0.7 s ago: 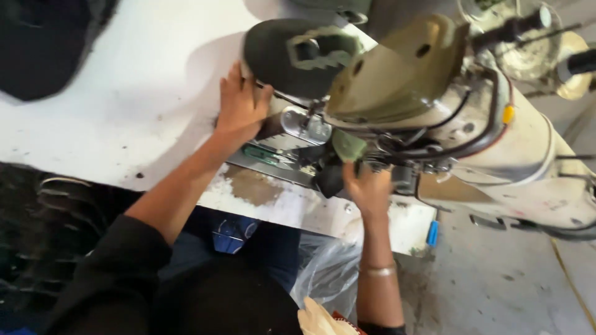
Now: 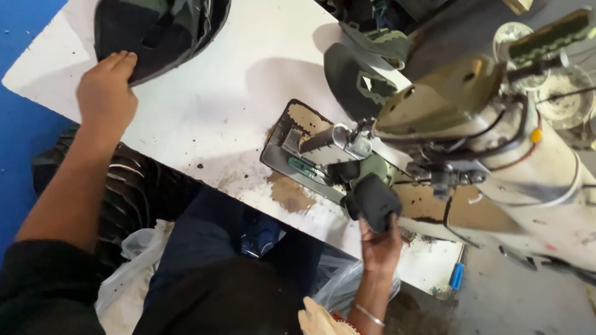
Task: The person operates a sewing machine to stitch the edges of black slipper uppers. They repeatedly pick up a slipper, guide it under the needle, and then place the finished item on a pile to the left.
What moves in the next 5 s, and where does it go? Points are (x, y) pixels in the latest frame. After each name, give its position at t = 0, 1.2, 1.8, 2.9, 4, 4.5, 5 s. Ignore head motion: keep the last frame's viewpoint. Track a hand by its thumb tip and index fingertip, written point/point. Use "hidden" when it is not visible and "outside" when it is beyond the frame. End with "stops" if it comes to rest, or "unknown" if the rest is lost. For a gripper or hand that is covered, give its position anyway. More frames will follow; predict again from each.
black shoe upper with green trim: (147, 35) (272, 207) (272, 211) (306, 199) (327, 145) (333, 141) (336, 141)
black padded shoe tongue: (375, 200) (309, 226) (299, 223) (331, 225) (352, 164) (359, 157) (363, 157)
left hand: (122, 82)/(131, 58) (243, 196)/(258, 189) (248, 204)/(265, 202) (285, 194)/(293, 187) (332, 165)/(333, 153) (335, 158)/(334, 147) (339, 155)/(337, 147)
right hand: (396, 216)/(392, 202) (325, 231)/(318, 220) (318, 225)/(310, 215) (364, 221)/(351, 205) (393, 197)/(400, 188) (456, 246)/(468, 252) (477, 239)/(501, 249)

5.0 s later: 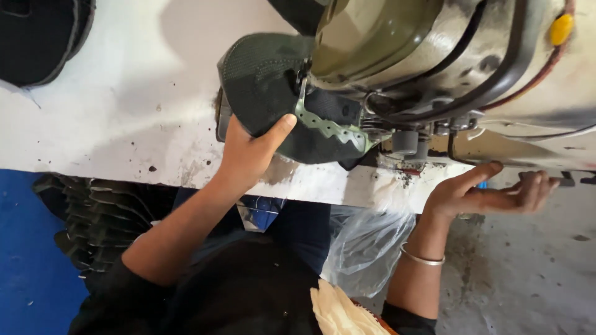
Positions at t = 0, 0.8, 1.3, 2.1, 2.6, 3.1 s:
black shoe upper with green trim: (285, 100) (289, 89) (310, 88) (300, 19) (286, 17) (293, 24)
black padded shoe tongue: (331, 106) (335, 95) (348, 82) (328, 14) (311, 2) (313, 11)
black padded shoe tongue: (351, 163) (351, 163) (351, 163) (351, 163) (351, 163) (364, 164)
left hand: (291, 119)/(288, 107) (293, 109)/(291, 89) (299, 79)/(297, 64) (289, 31)/(289, 23) (271, 57)/(234, 30) (83, 64)/(8, 29)
right hand: (503, 166)/(535, 174) (505, 173)/(517, 176) unknown

